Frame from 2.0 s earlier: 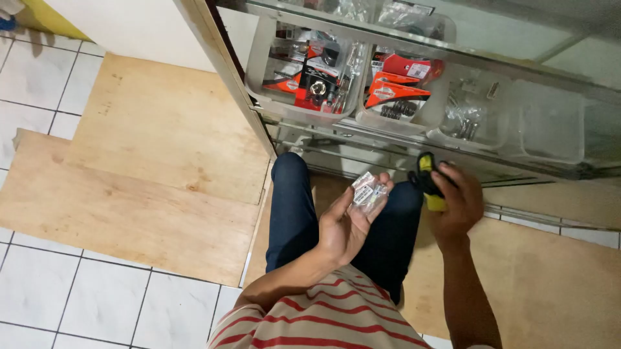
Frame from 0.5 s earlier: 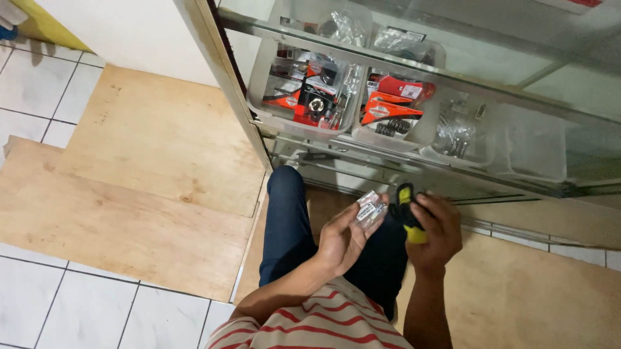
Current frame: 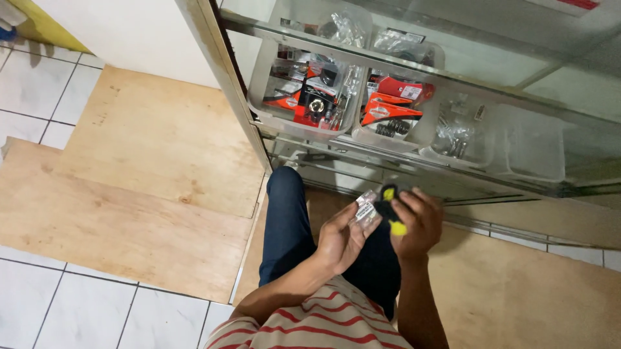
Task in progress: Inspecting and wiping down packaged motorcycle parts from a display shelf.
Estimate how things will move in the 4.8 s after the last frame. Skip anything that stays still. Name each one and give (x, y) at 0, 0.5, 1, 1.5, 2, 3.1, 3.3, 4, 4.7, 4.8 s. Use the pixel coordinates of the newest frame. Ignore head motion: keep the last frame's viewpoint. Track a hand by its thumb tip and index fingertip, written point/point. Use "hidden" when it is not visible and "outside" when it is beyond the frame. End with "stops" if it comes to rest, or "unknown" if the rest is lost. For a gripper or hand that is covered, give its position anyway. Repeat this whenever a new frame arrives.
yellow and gray cleaning cloth: (390, 208) (369, 219) (366, 244) (419, 218) (392, 222) (378, 214) (373, 219) (379, 223) (399, 204) (392, 214)
small clear parts packet with barcode label: (367, 209) (367, 196) (370, 201) (372, 207) (372, 209) hidden hidden hidden (381, 193) (386, 185)
left hand: (351, 206)/(368, 200) (349, 200)/(369, 195) (352, 201)/(377, 191) (354, 203)/(379, 191) (356, 207)/(379, 202) (348, 209)/(369, 199) (347, 209)/(366, 209) (354, 215)/(374, 216) (365, 192)/(395, 182) (366, 187)/(398, 175)
right hand: (390, 206)/(393, 202) (370, 220)/(371, 215) (366, 244)/(371, 244) (422, 219)/(422, 210) (393, 218)/(394, 216) (380, 221)/(392, 198) (373, 235)/(380, 208) (379, 230)/(385, 213) (401, 216)/(408, 196) (392, 220)/(401, 207)

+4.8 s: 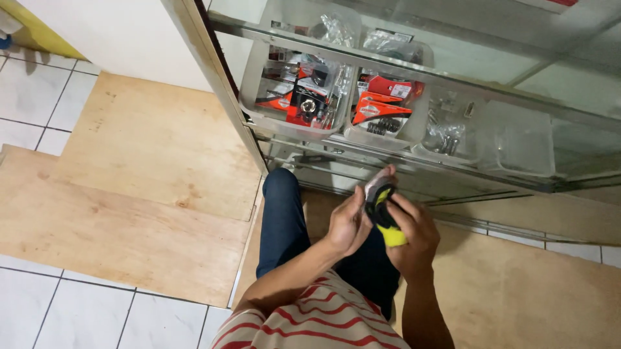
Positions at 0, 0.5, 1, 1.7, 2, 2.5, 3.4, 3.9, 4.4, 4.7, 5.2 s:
yellow and gray cleaning cloth: (383, 211) (408, 203) (416, 210) (401, 204) (378, 236) (369, 218) (389, 225) (390, 223) (377, 245) (369, 246) (367, 242)
small clear parts packet with barcode label: (376, 182) (381, 191) (377, 186) (380, 195) (375, 190) (373, 185) (353, 193) (354, 196) (365, 195) (415, 180) hidden
left hand: (356, 185)/(388, 172) (359, 183)/(394, 171) (355, 179)/(388, 167) (371, 202)/(390, 184) (348, 184)/(383, 173) (342, 182)/(380, 169) (338, 189)/(359, 173) (337, 187)/(364, 173) (357, 198)/(365, 183) (412, 181)/(414, 173) (438, 92)/(445, 71)
right hand: (383, 217)/(391, 204) (406, 218)/(422, 195) (409, 222)/(434, 200) (399, 215)/(413, 194) (381, 247)/(382, 220) (363, 227)/(372, 207) (391, 234)/(394, 202) (390, 235)/(396, 207) (379, 255)/(385, 224) (370, 258)/(381, 235) (366, 254)/(377, 233)

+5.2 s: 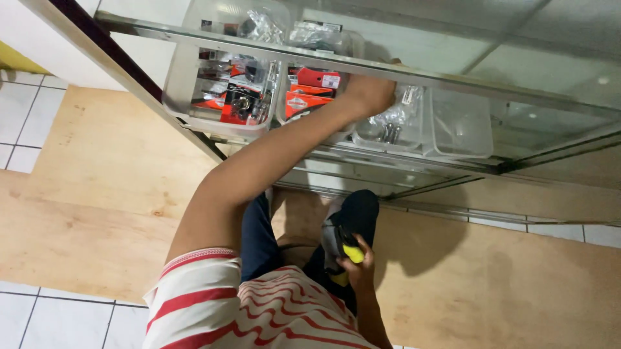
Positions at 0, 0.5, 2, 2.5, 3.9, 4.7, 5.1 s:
yellow and gray cleaning cloth: (340, 247) (343, 245) (359, 226) (299, 228) (317, 192) (332, 188) (300, 222)
small clear parts packet with barcode label: hidden hidden (251, 194) (288, 200) (298, 214) (303, 221) (300, 215)
left hand: (388, 91)/(394, 69) (393, 94)/(398, 77) (244, 192)/(259, 173) (269, 203)/(292, 189) (274, 208)/(299, 194) (280, 212)/(306, 199) (276, 217)/(298, 206)
right hand: (339, 259)/(350, 237) (342, 258)/(352, 235) (360, 229)/(361, 224) (303, 232)/(294, 230) (330, 198)/(316, 190) (347, 192)/(330, 178) (302, 239)/(287, 230)

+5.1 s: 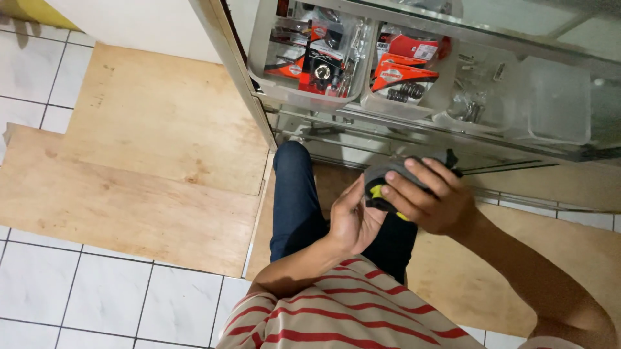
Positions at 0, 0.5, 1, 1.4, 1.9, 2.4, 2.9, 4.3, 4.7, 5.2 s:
yellow and gray cleaning cloth: (396, 181) (380, 204) (439, 164) (414, 156) (384, 187) (408, 177) (432, 149) (389, 190) (460, 130) (397, 174)
small clear parts packet with barcode label: (388, 176) (386, 167) (389, 183) (387, 179) (384, 152) (374, 162) (377, 169) (381, 168) (383, 185) (393, 149)
left hand: (360, 177)/(383, 167) (361, 169)/(391, 161) (364, 174)/(391, 161) (364, 171)/(391, 160) (358, 157)/(392, 144) (353, 158)/(382, 143) (352, 164)/(383, 152) (360, 174)/(388, 161) (361, 177)/(390, 162) (362, 160)/(394, 148)
right hand: (394, 199)/(382, 189) (381, 224)/(370, 216) (434, 171)/(436, 158) (418, 162)/(409, 154) (386, 204)/(372, 196) (408, 191)/(405, 181) (432, 153)/(429, 147) (383, 212)/(372, 203) (460, 143)/(456, 129) (391, 187)/(383, 181)

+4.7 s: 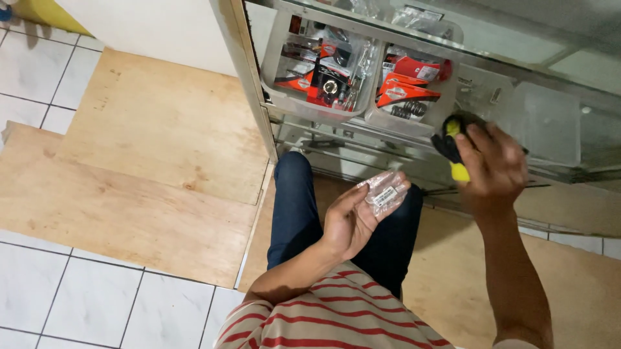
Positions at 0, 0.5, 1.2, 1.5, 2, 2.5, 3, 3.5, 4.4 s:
yellow and gray cleaning cloth: (458, 145) (398, 184) (388, 200) (409, 186) (400, 209) (416, 189) (384, 211) (448, 165) (447, 172)
small clear parts packet with barcode label: (384, 194) (395, 161) (392, 166) (385, 179) (392, 173) (386, 189) (390, 177) (390, 194) (391, 197)
left hand: (363, 185)/(391, 172) (364, 169)/(396, 159) (365, 173)/(393, 171) (367, 171)/(399, 162) (373, 177)/(397, 162) (367, 180)/(394, 171) (364, 177)/(399, 174) (366, 182)/(397, 174) (370, 184)/(397, 178)
right hand: (458, 158)/(454, 144) (391, 196)/(384, 190) (386, 213)/(376, 206) (407, 194)/(401, 192) (399, 217)/(398, 215) (410, 193)/(414, 189) (382, 219)/(377, 216) (444, 171)/(451, 159) (449, 173)/(450, 164)

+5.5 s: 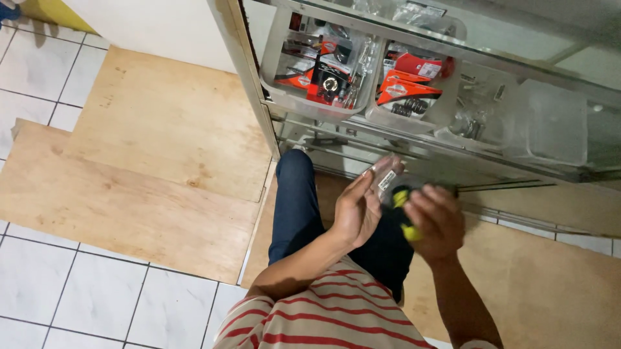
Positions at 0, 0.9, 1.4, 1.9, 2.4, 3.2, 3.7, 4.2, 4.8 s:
yellow and gray cleaning cloth: (406, 205) (393, 195) (436, 202) (392, 196) (425, 192) (401, 211) (425, 185) (409, 190) (395, 199)
small clear parts packet with barcode label: (386, 177) (393, 166) (394, 179) (387, 169) (397, 182) (391, 180) (388, 187) (385, 185) (393, 172)
left hand: (368, 171)/(389, 158) (367, 172)/(399, 160) (369, 169)/(400, 160) (368, 174)/(393, 162) (376, 172)/(401, 163) (375, 171)/(398, 169) stops
right hand: (405, 210)/(408, 203) (395, 201)/(400, 187) (431, 215)/(451, 190) (401, 215)/(398, 186) (424, 198)/(435, 179) (397, 223)/(404, 208) (427, 185)/(423, 181) (405, 196)/(407, 189) (387, 211)/(384, 204)

